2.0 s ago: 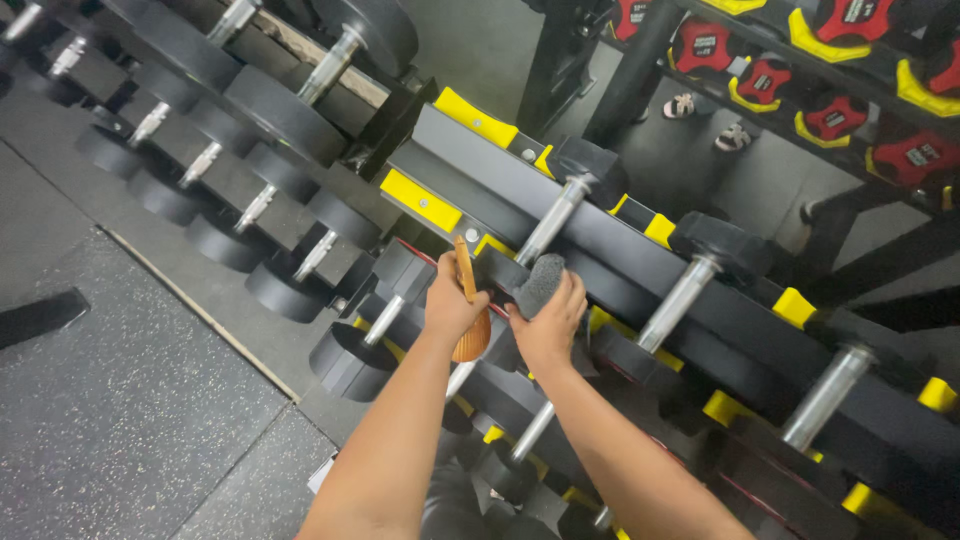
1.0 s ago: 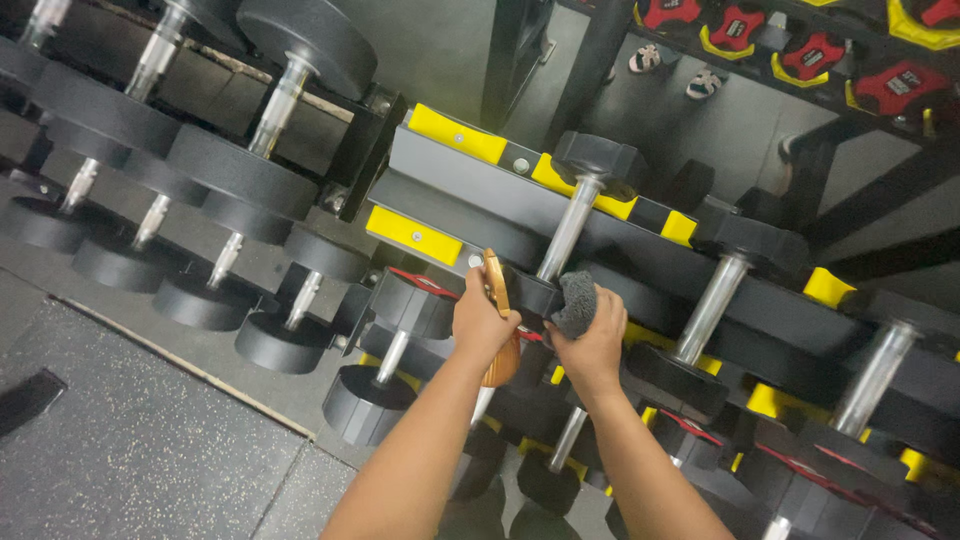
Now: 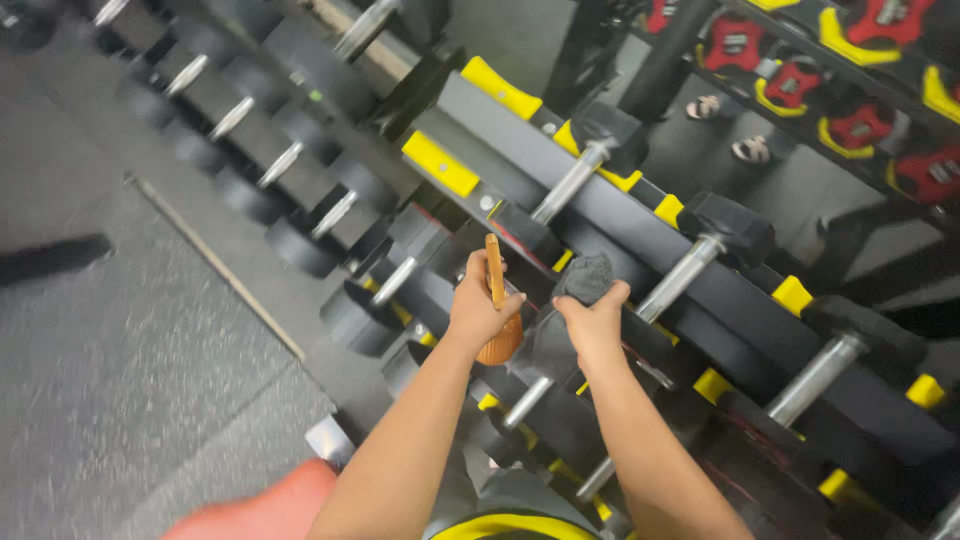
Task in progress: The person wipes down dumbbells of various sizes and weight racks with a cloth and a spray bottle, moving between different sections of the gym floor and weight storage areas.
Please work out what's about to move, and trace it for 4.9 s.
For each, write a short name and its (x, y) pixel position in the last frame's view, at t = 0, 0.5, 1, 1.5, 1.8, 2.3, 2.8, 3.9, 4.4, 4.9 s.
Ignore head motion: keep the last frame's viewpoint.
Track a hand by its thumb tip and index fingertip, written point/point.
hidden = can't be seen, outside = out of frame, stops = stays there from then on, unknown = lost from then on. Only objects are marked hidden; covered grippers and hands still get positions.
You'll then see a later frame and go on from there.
amber spray bottle with gold trigger: (498, 309) (458, 399) outside outside outside outside outside outside outside outside
gray cleaning cloth: (579, 293) (548, 328) (415, 427) outside outside outside outside outside outside outside
left hand: (522, 298)/(495, 257) (483, 388)/(453, 350) outside/(338, 528) outside outside outside outside outside outside outside
right hand: (559, 300)/(596, 284) (540, 324)/(545, 307) (434, 392)/(417, 397) outside outside outside outside outside outside outside

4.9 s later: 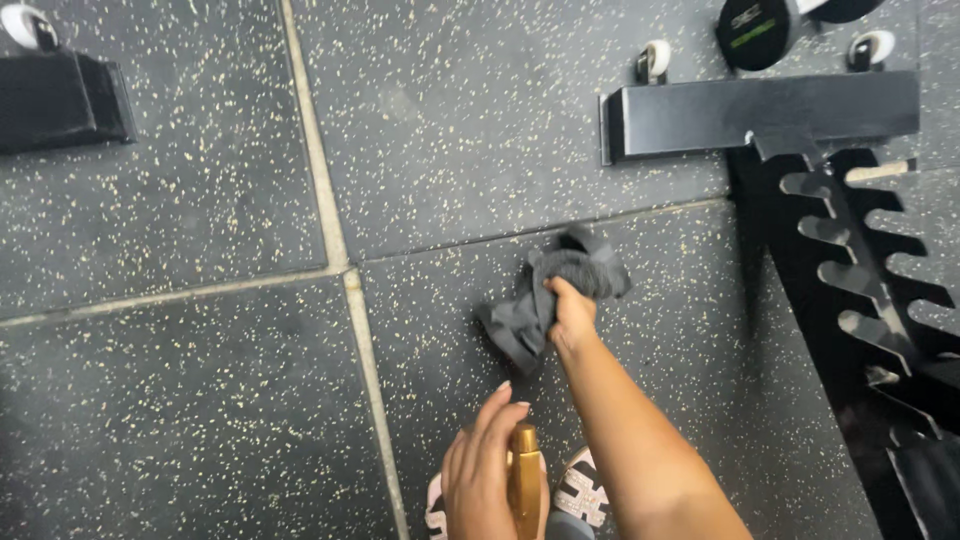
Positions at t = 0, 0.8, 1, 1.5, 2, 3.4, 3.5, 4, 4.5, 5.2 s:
amber spray bottle with gold trigger: (526, 488) outside outside hidden outside outside outside outside outside outside
gray cleaning cloth: (549, 297) outside outside outside outside outside outside outside outside outside
small red and black 2.5 kg dumbbell: (546, 291) (697, 524) outside outside outside outside outside outside outside outside
left hand: (529, 458)/(516, 405) outside outside unknown
right hand: (548, 280)/(551, 275) outside/(677, 512) outside outside outside outside outside outside outside outside

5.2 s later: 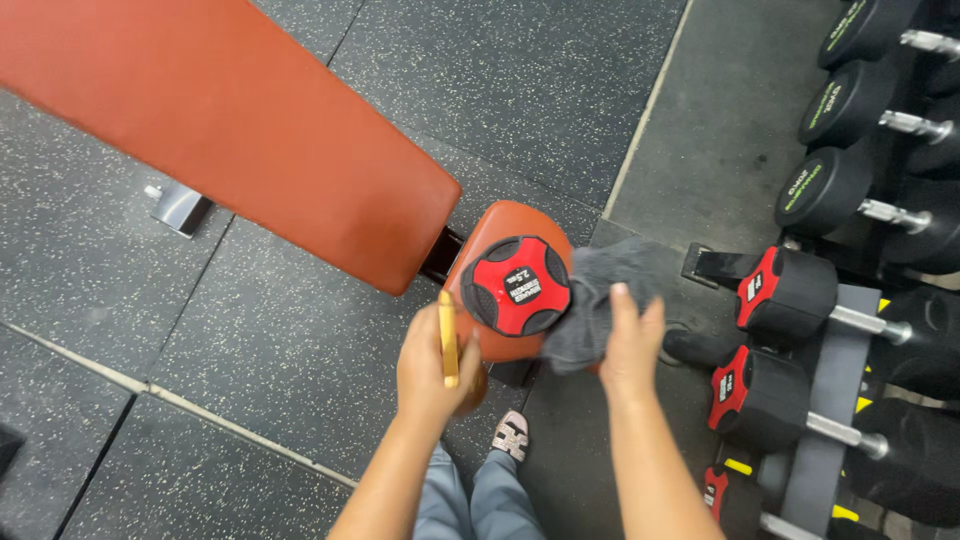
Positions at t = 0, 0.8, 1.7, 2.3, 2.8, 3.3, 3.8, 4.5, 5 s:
amber spray bottle with gold trigger: (453, 351) (477, 311) (466, 321) (473, 313) (476, 312) (471, 306) (473, 306) (474, 305) (443, 293)
gray cleaning cloth: (597, 297) (575, 260) (499, 248) (513, 225) (531, 199) (581, 296) (539, 263) (531, 216) (554, 290)
small red and black 2.5 kg dumbbell: (519, 288) (526, 286) (507, 283) (518, 286) (526, 283) (527, 280) (526, 275) (529, 279) (503, 268)
left hand: (474, 335)/(452, 304) (502, 285)/(476, 267) (487, 296)/(460, 268) (495, 288)/(469, 260) (501, 286)/(475, 258) (496, 281)/(473, 256) (491, 287)/(472, 254) (498, 279)/(479, 256) (468, 268)/(457, 257)
right hand: (619, 288)/(627, 274) (579, 235)/(593, 228) (489, 261)/(484, 235) (499, 232)/(532, 206) (519, 210)/(543, 199) (573, 292)/(599, 272) (507, 314)/(517, 269) (513, 203)/(512, 191) (529, 281)/(568, 256)

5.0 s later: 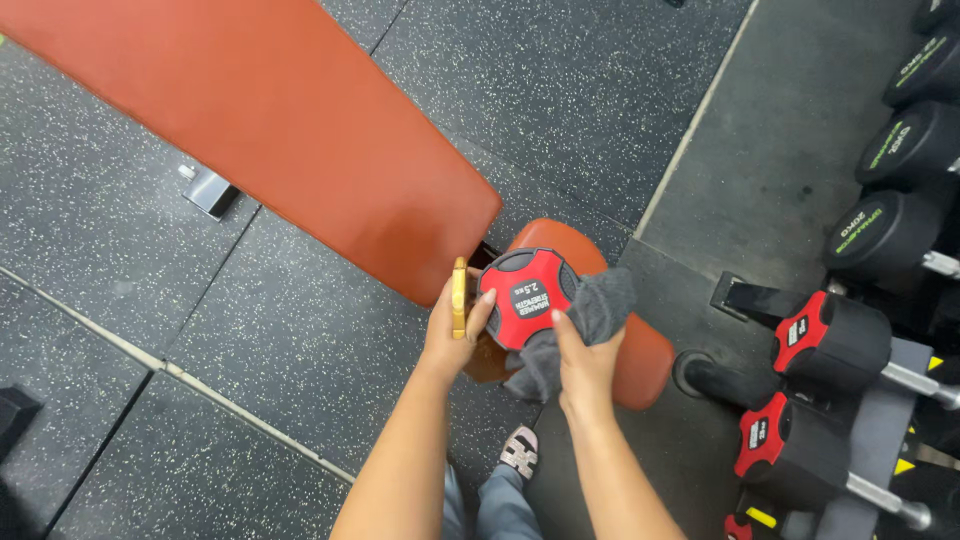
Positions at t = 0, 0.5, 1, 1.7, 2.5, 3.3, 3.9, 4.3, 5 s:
amber spray bottle with gold trigger: (466, 316) (387, 283) (395, 252) (396, 246) (401, 244) stops
gray cleaning cloth: (582, 322) (480, 228) (467, 230) (476, 227) (471, 236) (479, 259) (475, 264) (493, 274) (517, 285)
small red and black 2.5 kg dumbbell: (533, 303) (482, 260) (465, 246) (464, 248) (459, 245) (465, 247) (460, 249) (451, 236) (462, 252)
left hand: (494, 294)/(483, 279) (404, 285)/(399, 236) (418, 262)/(422, 196) (414, 245)/(413, 190) stops
right hand: (557, 312)/(600, 286) (452, 220)/(516, 209) (461, 220)/(476, 216) (459, 232)/(463, 226) (443, 233)/(457, 215) (467, 292)/(476, 260) (465, 276)/(477, 267) (522, 300)/(515, 246) (502, 287)/(530, 264)

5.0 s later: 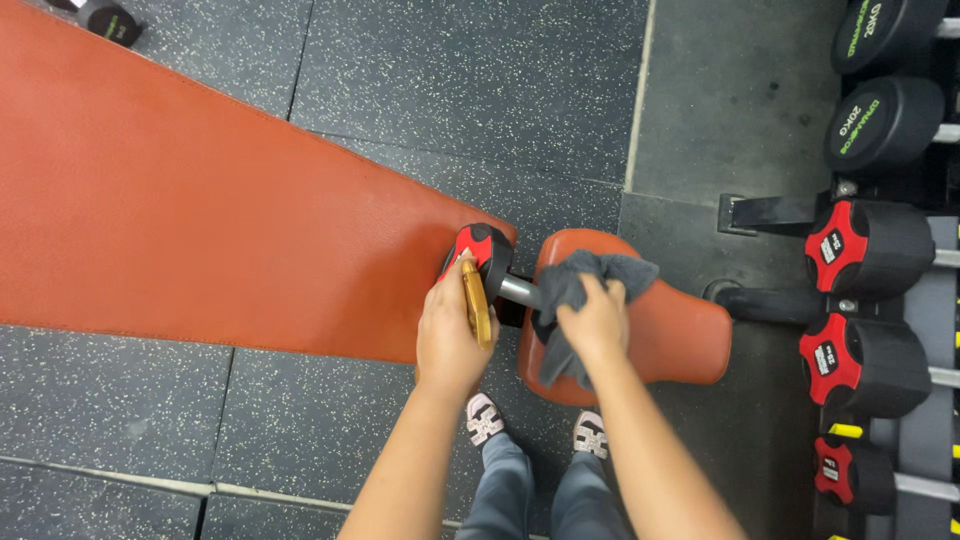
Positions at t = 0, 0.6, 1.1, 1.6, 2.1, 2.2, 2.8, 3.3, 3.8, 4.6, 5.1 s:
amber spray bottle with gold trigger: (477, 309) (490, 313) (522, 312) (516, 305) (517, 301) (518, 299) (520, 297) (523, 298) (522, 307) (506, 327) (502, 332)
gray cleaning cloth: (579, 300) (592, 293) (581, 310) (577, 298) (592, 307) (605, 326) (528, 253) (598, 324) (615, 320) (606, 348) (564, 325)
small red and black 2.5 kg dumbbell: (523, 293) (542, 295) (541, 304) (541, 301) (549, 298) (551, 297) (547, 296) (552, 297) (550, 308) (547, 320) (533, 318)
left hand: (488, 311)/(463, 254) (501, 323)/(481, 261) (533, 308)/(500, 245) (519, 302)/(497, 256) (522, 301)/(498, 260) (522, 293)/(501, 258) (526, 296)/(499, 262) (527, 293)/(504, 263) (531, 301)/(499, 257) (516, 319)/(485, 274) (513, 332)/(471, 271)
right hand: (565, 308)/(583, 274) (590, 318)/(591, 276) (583, 359)/(580, 313) (568, 279)/(556, 248) (619, 348)/(606, 322) (638, 346)/(611, 318) (524, 279)/(518, 265) (628, 335)/(599, 297) (609, 361)/(609, 323) (594, 357)/(598, 331) (583, 305)/(589, 288)

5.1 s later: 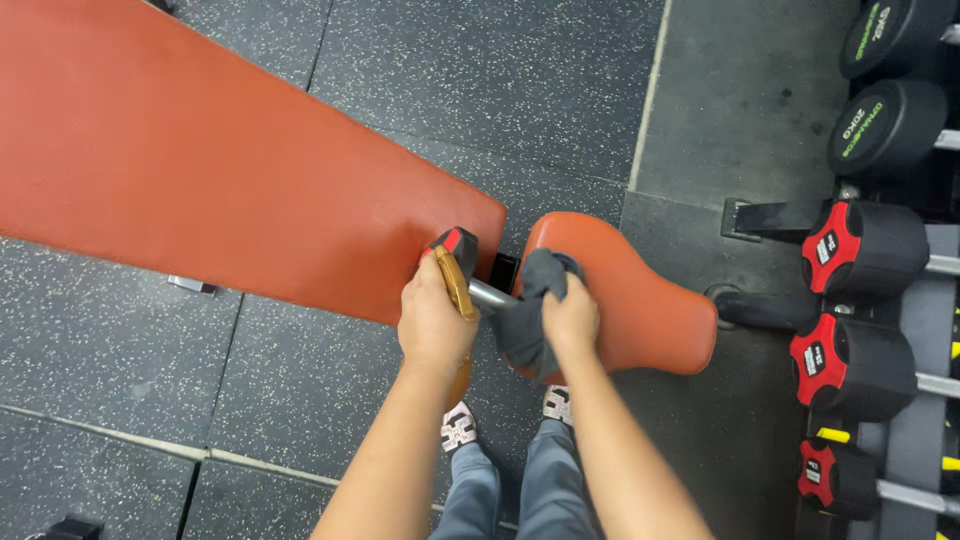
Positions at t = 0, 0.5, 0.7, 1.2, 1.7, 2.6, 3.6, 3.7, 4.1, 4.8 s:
amber spray bottle with gold trigger: (456, 307) (461, 309) (461, 308) (459, 305) (459, 302) outside outside outside outside outside
gray cleaning cloth: (533, 312) (558, 370) (536, 297) (510, 310) (511, 309) (768, 509) outside outside outside outside
small red and black 2.5 kg dumbbell: (495, 300) (500, 303) (499, 302) (498, 299) (506, 300) (783, 510) outside outside outside outside
left hand: (467, 307)/(429, 246) (470, 306)/(440, 259) (471, 306)/(438, 257) (468, 304)/(440, 254) (466, 301)/(441, 262) outside/(924, 492) outside outside outside outside
right hand: (551, 293)/(559, 277) (584, 377)/(577, 343) (546, 311)/(554, 274) (486, 314)/(481, 301) (483, 318)/(477, 303) (774, 518)/(769, 464) outside outside outside outside

